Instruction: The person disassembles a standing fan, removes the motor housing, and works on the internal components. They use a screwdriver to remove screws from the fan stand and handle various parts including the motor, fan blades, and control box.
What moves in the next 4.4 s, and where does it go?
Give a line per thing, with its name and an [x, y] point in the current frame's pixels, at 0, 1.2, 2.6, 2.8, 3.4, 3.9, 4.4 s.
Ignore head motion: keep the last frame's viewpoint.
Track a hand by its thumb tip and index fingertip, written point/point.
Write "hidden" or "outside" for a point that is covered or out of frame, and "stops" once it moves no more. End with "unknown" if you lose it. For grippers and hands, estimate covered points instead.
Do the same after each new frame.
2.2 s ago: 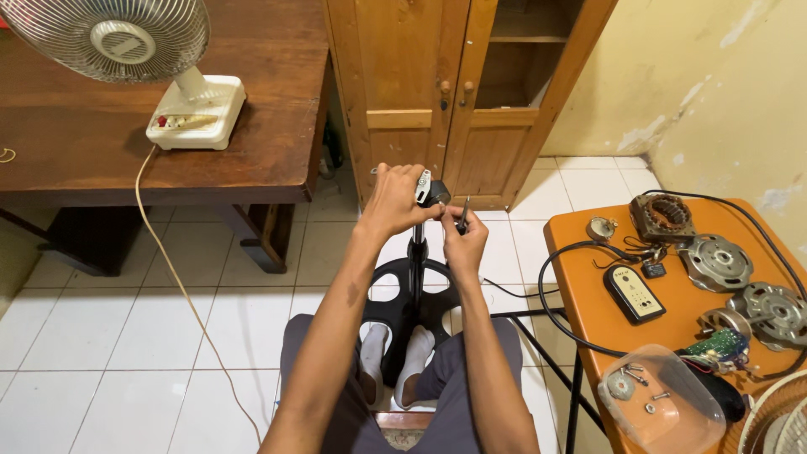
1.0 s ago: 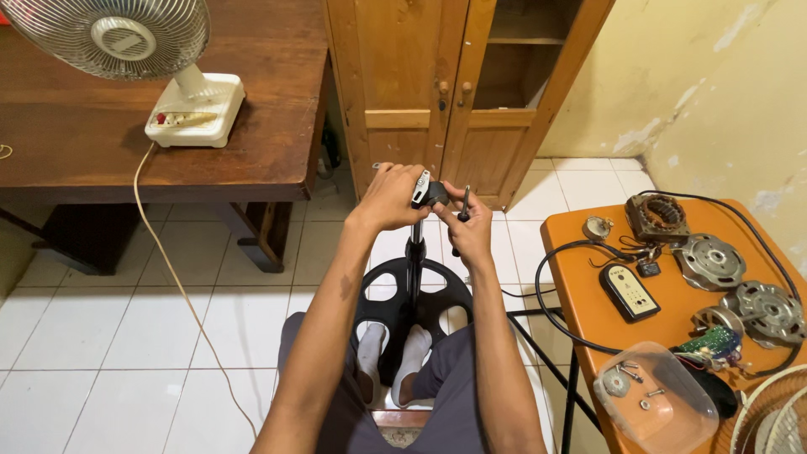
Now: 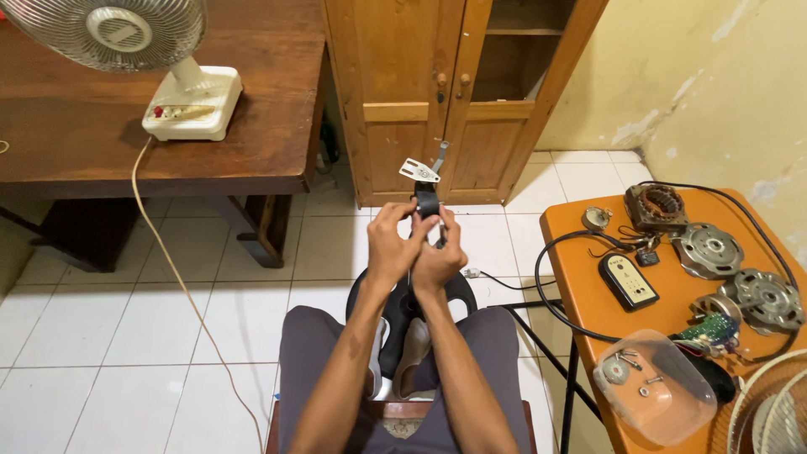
black-handled screwdriver: [441, 237] [527, 257] [630, 346] [632, 342] [628, 338] [624, 337] [614, 332]
black fan stand with metal bracket: [415, 270] [415, 241] stops
left hand: [432, 219]/[415, 204] [524, 245]/[535, 232] [642, 359]/[627, 341] [644, 353]/[628, 339] [640, 349]/[621, 334] [637, 348]/[620, 333] [626, 341]/[610, 330]
right hand: [417, 215]/[445, 207] [534, 232]/[515, 235] [635, 400]/[643, 388] [639, 400]/[639, 387] [651, 399]/[643, 387] [643, 384]/[637, 376] [633, 371]/[625, 364]

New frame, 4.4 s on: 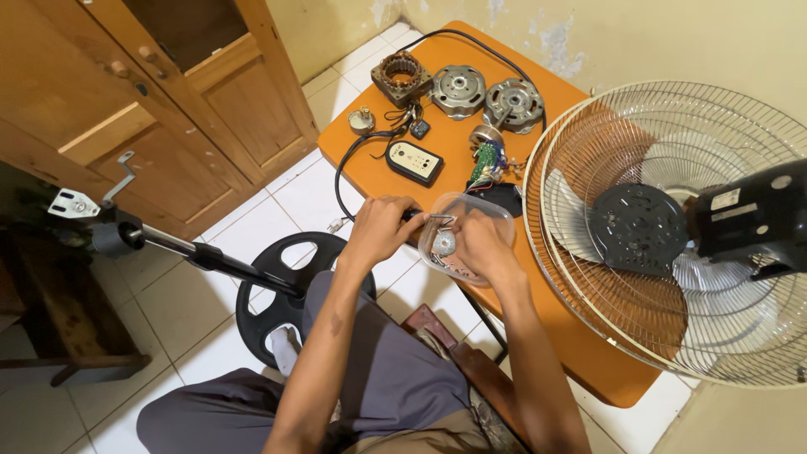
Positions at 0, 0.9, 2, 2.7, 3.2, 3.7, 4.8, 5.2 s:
black-handled screwdriver: [417, 214] [416, 211] [235, 234] [102, 271] [145, 260] [150, 260] [150, 262] [106, 283]
round gray knob: [443, 243] [452, 240] [254, 213] [160, 214] [150, 213] [141, 215] hidden hidden
left hand: [428, 216]/[415, 213] [427, 212]/[414, 210] [257, 225]/[263, 223] [130, 249]/[85, 233] [149, 238]/[108, 224] [152, 236]/[109, 226] [159, 240]/[123, 224] [145, 279]/[103, 260]
right hand: [460, 229]/[454, 227] [459, 237]/[464, 232] [271, 223]/[273, 224] [172, 222]/[181, 216] [161, 225]/[162, 216] [158, 227]/[154, 213] [172, 205]/[175, 209] [175, 200]/[179, 202]

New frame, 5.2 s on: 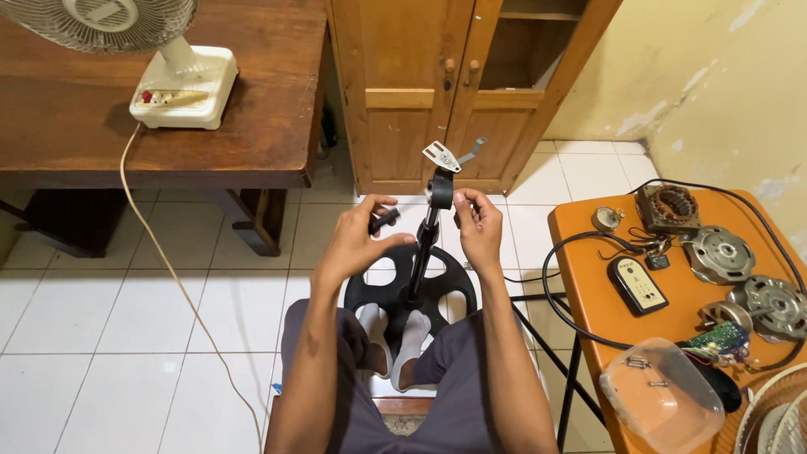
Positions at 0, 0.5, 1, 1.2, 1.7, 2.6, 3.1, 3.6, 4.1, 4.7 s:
black-handled screwdriver: [385, 221] [387, 200] [404, 204] [413, 208] [420, 207] [419, 209] [418, 208] [417, 208] [412, 214] [382, 196]
left hand: [410, 239]/[393, 204] [393, 203]/[389, 190] [442, 216]/[414, 188] [452, 219]/[422, 193] [447, 211]/[423, 200] [453, 213]/[422, 211] [446, 211]/[421, 204] [446, 210]/[419, 206] [437, 219]/[418, 196] [387, 204]/[386, 189]
right hand: [457, 196]/[453, 196] [456, 201]/[456, 190] [468, 199]/[468, 185] [464, 199]/[464, 188] [455, 203]/[457, 194] [460, 197]/[450, 199] [478, 197]/[460, 194] [458, 201]/[458, 189] [450, 197]/[449, 190] [449, 199]/[448, 192]

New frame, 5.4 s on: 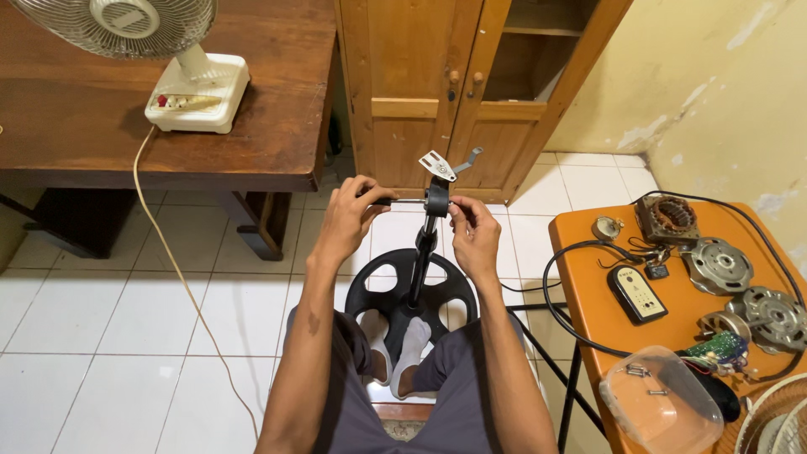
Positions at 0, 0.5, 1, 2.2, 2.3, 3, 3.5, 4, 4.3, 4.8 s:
left hand: [390, 210]/[393, 195] [394, 205]/[389, 196] [394, 206]/[387, 193] [394, 208]/[390, 193] [396, 210]/[391, 193] [363, 187]/[371, 185] [365, 196]/[359, 191] [337, 178]/[352, 205] [349, 178]/[360, 191] [379, 201]/[382, 197]

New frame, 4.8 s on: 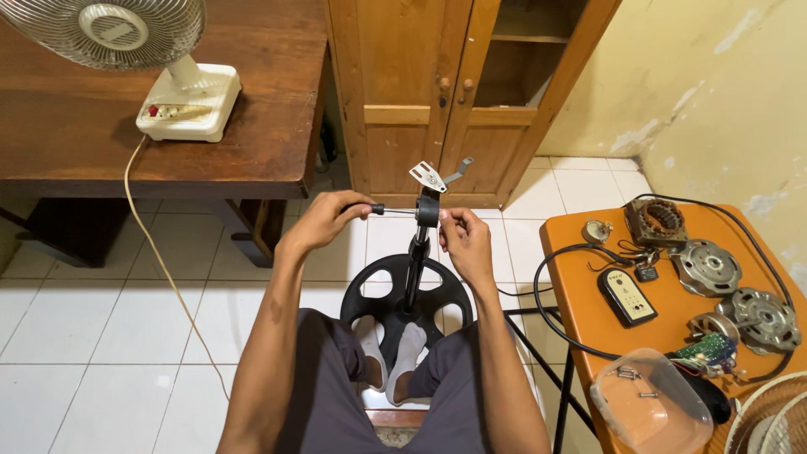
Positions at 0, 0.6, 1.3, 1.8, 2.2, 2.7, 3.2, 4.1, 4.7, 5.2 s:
left hand: [369, 209]/[372, 205] [379, 216]/[377, 202] [383, 220]/[382, 204] [386, 220]/[385, 200] [379, 216]/[378, 203] [380, 219]/[377, 206] [375, 215]/[376, 211] [380, 211]/[381, 196] [377, 222]/[376, 206] [379, 223]/[376, 208]

